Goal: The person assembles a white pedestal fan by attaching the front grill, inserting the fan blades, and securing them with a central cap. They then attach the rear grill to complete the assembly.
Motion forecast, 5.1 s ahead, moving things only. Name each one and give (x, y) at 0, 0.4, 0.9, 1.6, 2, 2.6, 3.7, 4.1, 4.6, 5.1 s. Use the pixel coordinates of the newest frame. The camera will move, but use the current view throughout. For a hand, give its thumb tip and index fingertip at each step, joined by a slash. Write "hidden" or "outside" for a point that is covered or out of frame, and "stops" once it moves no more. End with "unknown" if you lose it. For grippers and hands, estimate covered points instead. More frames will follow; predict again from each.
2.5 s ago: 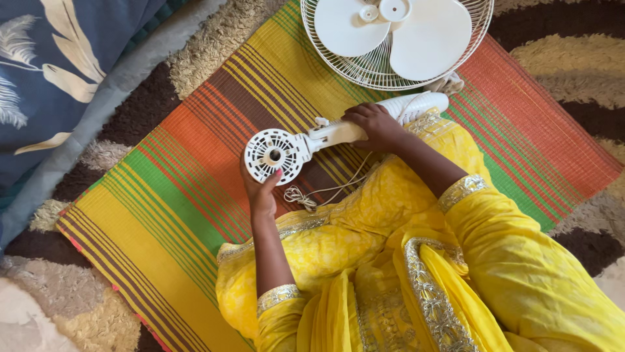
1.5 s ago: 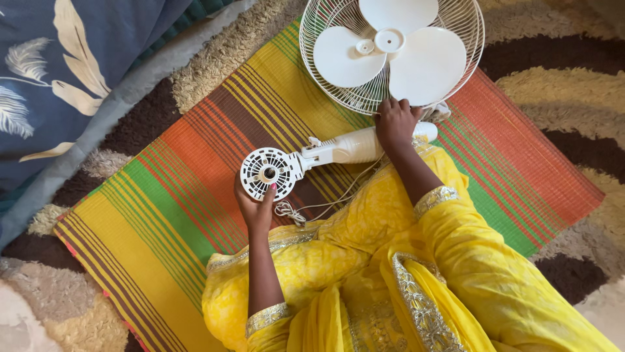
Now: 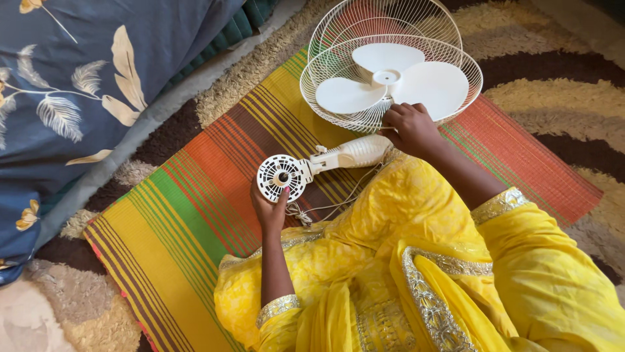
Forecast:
white wire rear grill with open hub: (391, 84) (381, 88) (383, 89) (383, 93) (375, 89) (339, 86) (313, 98) (295, 140) (278, 178) (278, 181)
white three-blade fan propeller: (387, 78) (379, 85) (381, 85) (382, 88) (379, 85) (362, 85) (448, 54) (434, 66) (417, 64) (417, 64)
round perforated plastic lock nut: hidden hidden hidden hidden hidden hidden (375, 98) (358, 144) (337, 177) (322, 185)
small white blade cap: hidden hidden hidden hidden hidden hidden (303, 29) (283, 75) (264, 120) (265, 133)
left hand: (287, 188)/(260, 173) (289, 188)/(260, 174) (349, 170)/(338, 163) (367, 160)/(361, 157) (364, 183)/(345, 161) (341, 183)/(327, 173) (323, 215)/(302, 183) (309, 258)/(287, 226) (304, 289)/(277, 260) (301, 284)/(278, 257)
right hand: (381, 133)/(387, 126) (371, 150)/(376, 144) (374, 153)/(376, 150) (392, 156)/(391, 141) (433, 115)/(459, 86) (444, 97)/(434, 91) (481, 98)/(481, 92) (460, 103)/(461, 99) (427, 108)/(414, 106) (372, 143)/(367, 132)

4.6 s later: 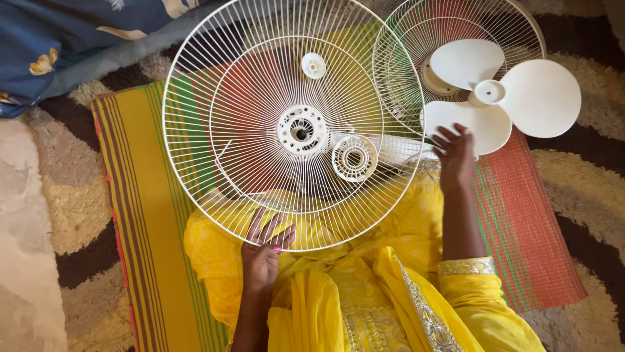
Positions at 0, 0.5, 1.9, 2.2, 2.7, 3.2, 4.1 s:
white wire rear grill with open hub: (302, 130) (298, 136) (295, 136) (288, 131) (288, 130) (289, 130) (294, 126)
round perforated plastic lock nut: (354, 158) (336, 159) (336, 159) (336, 159) (336, 159) (336, 159) (336, 154)
small white blade cap: (313, 66) (401, 100) stops
left hand: (276, 249)/(261, 211) (275, 243)/(263, 209) (308, 140)/(296, 110) (302, 135)/(291, 114) (302, 131)/(290, 113) (302, 134)/(289, 113) (307, 145)/(291, 108)
right hand: (468, 132)/(454, 125) (400, 142)/(400, 129) (379, 144)/(392, 133) (319, 111)/(323, 85) (395, 69)/(399, 55) (412, 87)/(419, 70) (328, 168)/(330, 139)

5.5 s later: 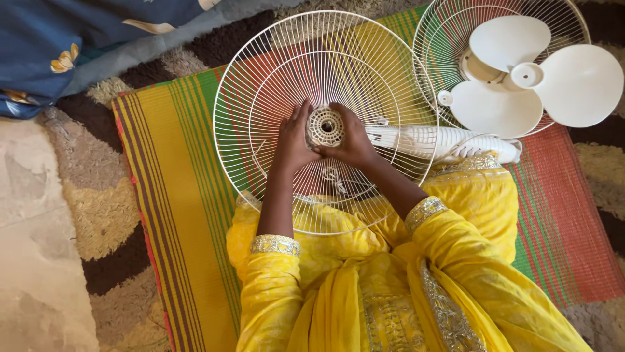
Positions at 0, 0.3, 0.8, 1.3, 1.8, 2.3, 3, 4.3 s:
left hand: (332, 160)/(306, 100) (330, 165)/(310, 101) (330, 163)/(314, 107) (328, 163)/(311, 107) (329, 160)/(309, 108) (328, 155)/(308, 111) (328, 162)/(304, 114) (267, 206)/(243, 188)
right hand: (318, 151)/(334, 105) (321, 155)/(325, 107) (318, 150)/(326, 108) (323, 154)/(334, 113) (311, 146)/(345, 123) (329, 149)/(312, 109) (316, 152)/(324, 113) (316, 146)/(349, 123)

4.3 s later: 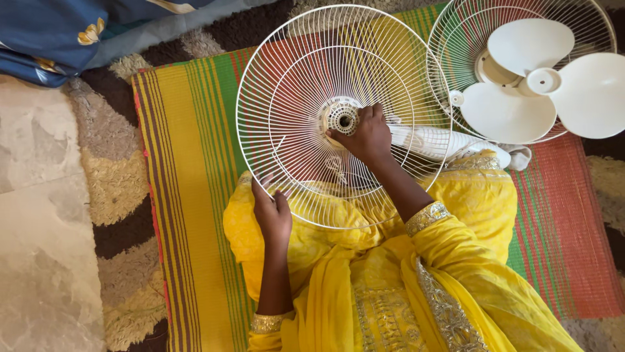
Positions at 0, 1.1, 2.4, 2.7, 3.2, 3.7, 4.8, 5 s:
white wire rear grill with open hub: (342, 117) (344, 122) (330, 122) stops
round perforated plastic lock nut: (344, 120) (345, 124) (326, 124) stops
left hand: (277, 193)/(255, 173) (343, 168)/(339, 97) (334, 167)/(309, 99) stops
right hand: (329, 136)/(364, 115) (332, 138)/(364, 115) (315, 146)/(339, 106) (327, 149)/(334, 100) (327, 145)/(328, 103) (315, 146)/(347, 113) (332, 149)/(333, 102) (328, 150)/(338, 107)

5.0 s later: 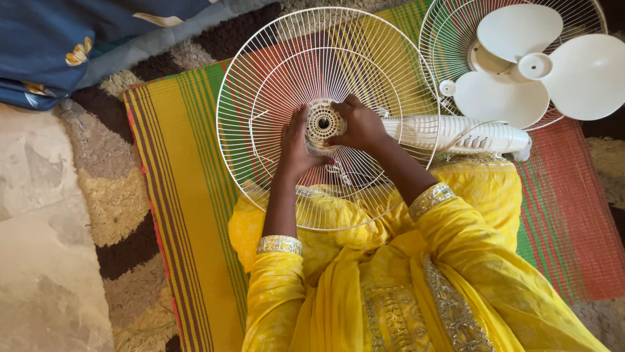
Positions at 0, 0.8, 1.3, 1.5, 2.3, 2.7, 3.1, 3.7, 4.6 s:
right hand: (327, 148)/(334, 104) (333, 146)/(319, 107) (320, 147)/(330, 107) (329, 147)/(320, 103) (316, 142)/(339, 109) (329, 147)/(321, 100) (323, 147)/(318, 101) (313, 140)/(335, 102) (314, 142)/(324, 101)

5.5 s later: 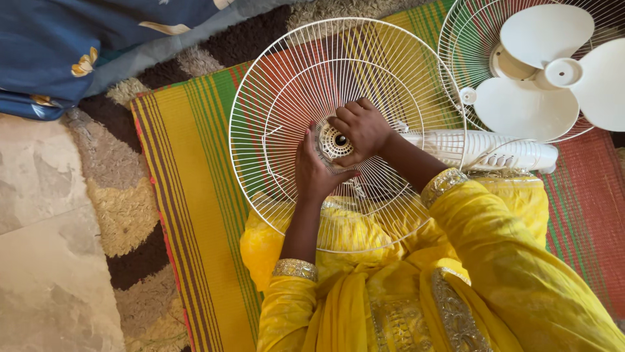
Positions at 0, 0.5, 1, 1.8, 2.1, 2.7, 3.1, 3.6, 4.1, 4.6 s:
left hand: (358, 175)/(307, 128) (358, 168)/(304, 130) (358, 168)/(308, 128) (358, 166)/(307, 126) (357, 168)/(306, 131) (354, 161)/(306, 127) (351, 160)/(305, 131) (354, 164)/(314, 134) (355, 167)/(316, 136) (369, 145)/(320, 124)
right hand: (332, 161)/(334, 117) (322, 156)/(344, 117) (340, 168)/(324, 122) (324, 157)/(336, 117) (320, 150)/(342, 115) (333, 160)/(323, 120) (328, 156)/(333, 115) (317, 150)/(342, 115) (425, 118)/(458, 81) (443, 126)/(458, 103)

